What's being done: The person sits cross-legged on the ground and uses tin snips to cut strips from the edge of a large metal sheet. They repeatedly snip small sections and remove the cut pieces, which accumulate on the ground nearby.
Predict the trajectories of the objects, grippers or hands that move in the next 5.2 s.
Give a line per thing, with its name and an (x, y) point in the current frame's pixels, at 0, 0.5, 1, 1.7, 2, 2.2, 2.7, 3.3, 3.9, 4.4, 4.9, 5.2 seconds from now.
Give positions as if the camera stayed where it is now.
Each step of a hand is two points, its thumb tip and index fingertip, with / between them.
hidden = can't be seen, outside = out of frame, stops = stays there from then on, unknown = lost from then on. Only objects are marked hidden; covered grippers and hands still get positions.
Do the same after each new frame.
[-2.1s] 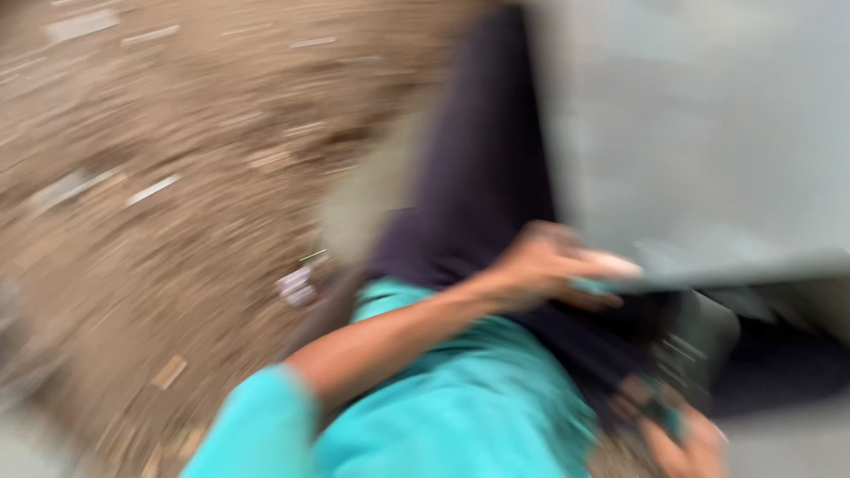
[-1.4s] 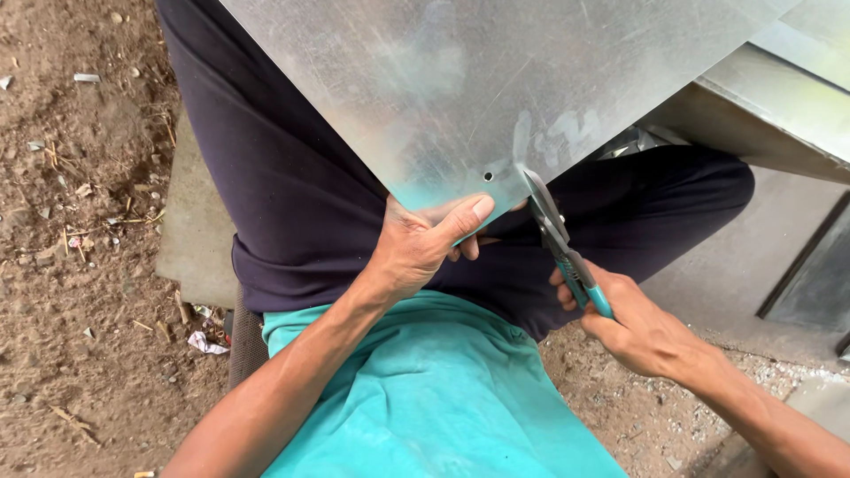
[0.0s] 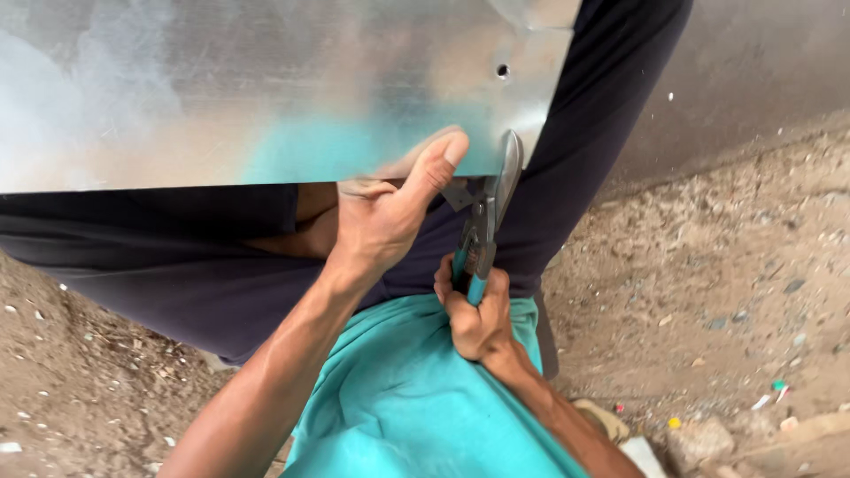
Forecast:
large metal sheet: (279, 86) (193, 68) (148, 15) outside outside outside outside outside (189, 36) (135, 67) (153, 72) (145, 58)
tin snips with teal handles: (487, 223) (429, 206) (426, 161) outside (528, 234) (561, 236) (521, 197) (510, 174) (447, 268) (204, 278) (213, 275) (283, 255)
left hand: (453, 157)/(453, 135) (397, 167)/(405, 157) (387, 156)/(399, 150) (478, 66)/(459, 73) (451, 114)/(448, 100) (368, 138)/(374, 113) (507, 77)/(512, 58) (524, 86)/(528, 72) (223, 170)/(230, 161) (197, 226)/(158, 169) (227, 233)/(214, 196) (215, 238)/(190, 197)
right hand: (455, 298)/(440, 278) (412, 275)/(401, 264) (411, 244)/(409, 236) (676, 475)/(668, 470) (499, 301)/(484, 288) (514, 295)/(499, 280) (448, 276)/(426, 231) (432, 251)/(420, 242) (526, 317)/(499, 275) (423, 276)/(384, 225) (428, 252)/(415, 244) (452, 240)/(451, 234)

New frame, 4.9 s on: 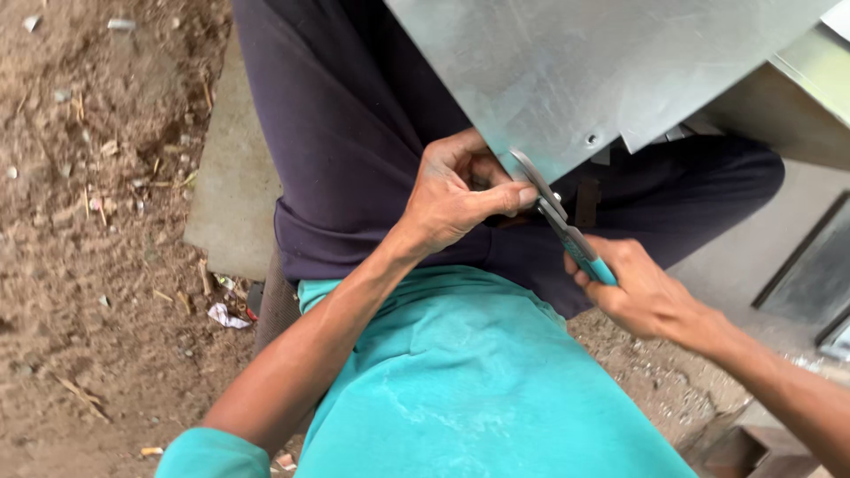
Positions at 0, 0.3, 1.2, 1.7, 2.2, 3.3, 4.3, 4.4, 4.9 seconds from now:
large metal sheet: (584, 66) (592, 57) outside outside stops
tin snips with teal handles: (560, 222) (568, 233) outside outside outside (767, 249) (731, 241) (736, 241) (742, 257)
left hand: (528, 192)/(530, 161) (490, 186)/(500, 147) (612, 141)/(602, 162) outside (701, 197)/(671, 173) (379, 39)/(367, 22) (369, 47)/(356, 36) (368, 47)/(355, 34) (363, 41)/(350, 32)
right hand: (596, 285)/(584, 274) (594, 285)/(588, 281) (686, 328)/(687, 317) (755, 242)/(797, 221) outside (516, 291)/(520, 277) (481, 272)/(515, 262) stops

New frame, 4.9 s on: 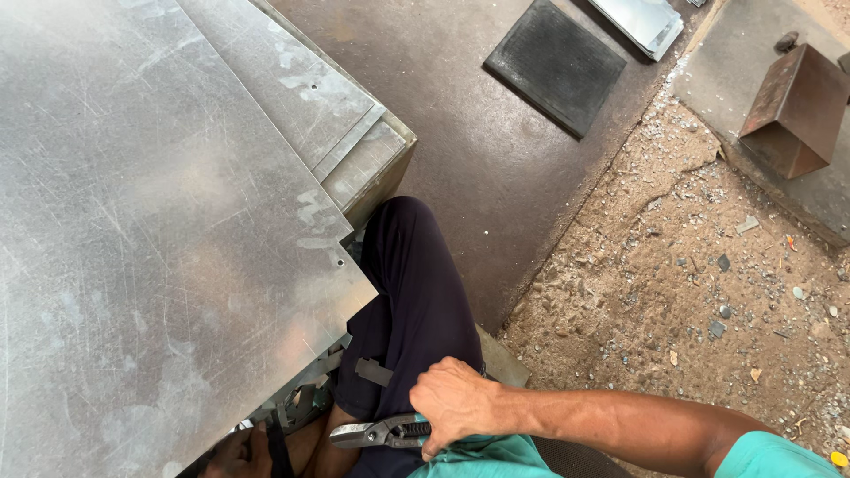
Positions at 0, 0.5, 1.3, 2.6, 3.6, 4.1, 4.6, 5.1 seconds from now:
large metal sheet: (153, 236) (153, 236) (139, 293) (230, 306) (242, 313) (230, 326) (243, 320) (237, 322)
tin snips with teal handles: (390, 432) (393, 429) (407, 411) (382, 306) (412, 304) (339, 333) (391, 305) (352, 340)
left hand: (259, 423)/(252, 427) (263, 425)/(254, 427) (288, 371)/(323, 351) (382, 275)/(389, 261) (362, 299)/(368, 284) (362, 290)/(361, 274) (359, 292)/(366, 280) (367, 288)/(362, 273)
right hand: (432, 457)/(451, 410) (435, 457)/(451, 410) (486, 437)/(473, 382) (479, 370)/(466, 356) (511, 333)/(510, 333) (427, 393)/(415, 383) (506, 335)/(493, 325) (446, 406)/(420, 378)

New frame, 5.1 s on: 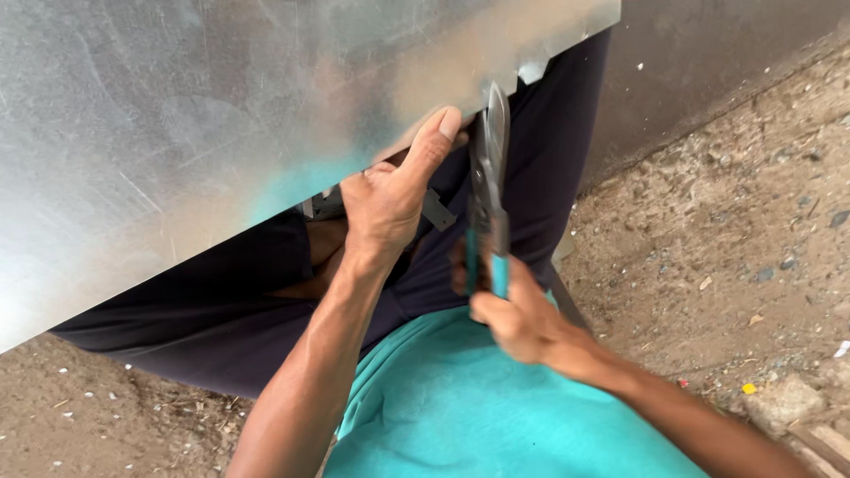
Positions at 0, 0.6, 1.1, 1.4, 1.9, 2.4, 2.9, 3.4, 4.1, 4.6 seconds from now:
large metal sheet: (252, 113) (220, 135) (238, 162) (224, 167) (200, 162) (170, 178) (172, 195) (105, 215) (56, 249) (60, 241)
tin snips with teal handles: (490, 199) (513, 249) (446, 274) (375, 257) (351, 248) (299, 243) (373, 297) (391, 294) (153, 305) (114, 312)
left hand: (448, 131)/(442, 108) (438, 174)/(430, 151) (287, 194)/(303, 189) (289, 202)/(315, 186) (313, 177)/(326, 157) (364, 152)/(365, 133) (358, 187)/(352, 156) (11, 377)/(55, 374) (101, 292)/(142, 264) (149, 245)/(162, 224)
right hand: (477, 304)/(456, 263) (548, 311)/(543, 304) (534, 316)/(510, 288) (504, 287)/(484, 261) (475, 298)/(449, 261) (378, 286)/(377, 281) (480, 320)/(465, 299) (492, 305)/(482, 289) (332, 268)/(317, 251) (336, 298)/(320, 278)

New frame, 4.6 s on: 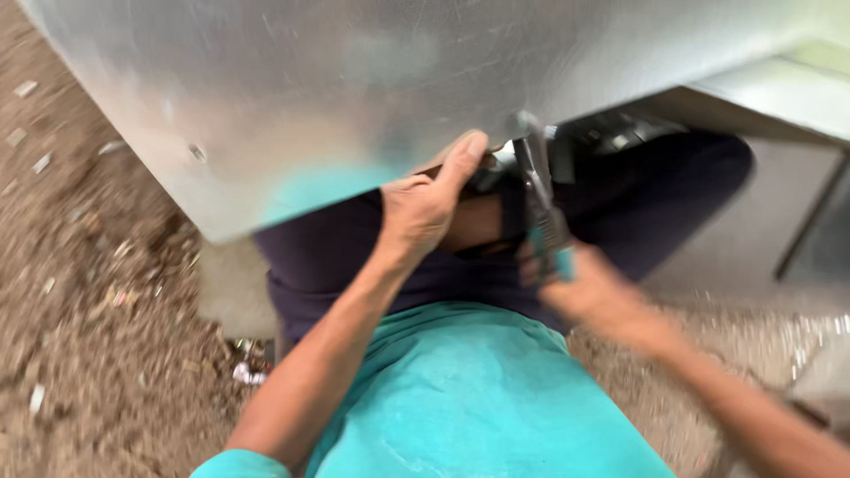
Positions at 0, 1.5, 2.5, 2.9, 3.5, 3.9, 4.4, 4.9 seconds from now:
large metal sheet: (385, 80) (457, 57) (436, 48) (444, 47) (458, 49) (443, 31) (486, 63) (524, 95)
tin snips with teal handles: (542, 206) (703, 340) (703, 340) (703, 340) (703, 340) (703, 340) (574, 304) (660, 331)
small dark metal template: (595, 263) (595, 263) (616, 217) hidden hidden hidden (580, 241) (580, 241)
left hand: (476, 150)/(472, 136) (326, 124)/(320, 120) (523, 190)/(518, 212) (556, 199)/(550, 217) (554, 205)/(544, 229) (554, 195)/(538, 215) (520, 175)/(515, 171) (659, 222)/(642, 219)
right hand: (549, 291)/(526, 264) (641, 126)/(625, 132) (617, 228)/(620, 213) (648, 217)/(636, 210) (716, 185)/(703, 161) (615, 250)/(612, 239) (568, 355)/(581, 340) (601, 402)/(580, 369)

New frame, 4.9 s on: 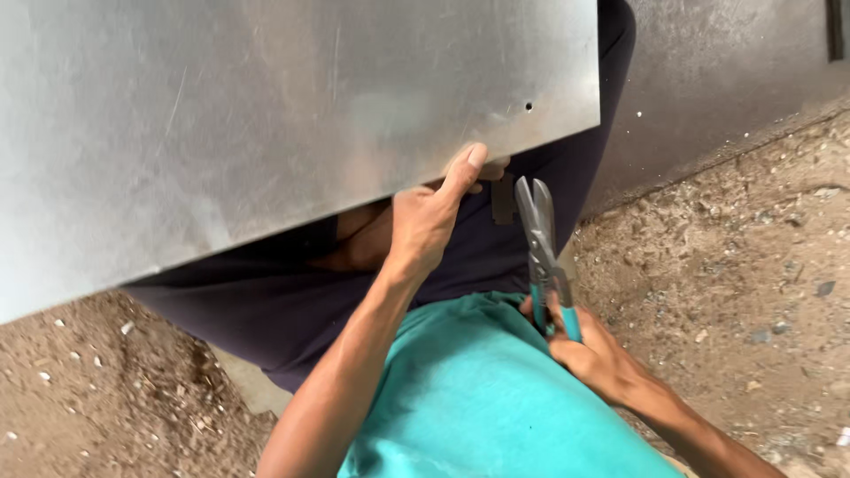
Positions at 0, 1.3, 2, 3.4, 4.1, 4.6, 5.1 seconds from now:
large metal sheet: (272, 119) (220, 159) (106, 181) (97, 141) (97, 174) (170, 165) (231, 143)
tin snips with teal handles: (546, 263) (420, 292) (163, 310) (220, 283) (167, 220) (356, 228) (411, 206)
left hand: (479, 158)/(487, 154) (122, 242)/(140, 235) (130, 290)/(148, 284) (128, 271)/(124, 259) (126, 271)/(132, 250) (333, 185)/(337, 183) (381, 160)/(391, 149)
right hand: (557, 347)/(532, 320) (508, 307)/(489, 296) (322, 299)/(313, 286) (374, 254)/(350, 229) (322, 165)/(330, 160) (409, 314)/(391, 277) (425, 293)/(407, 257)

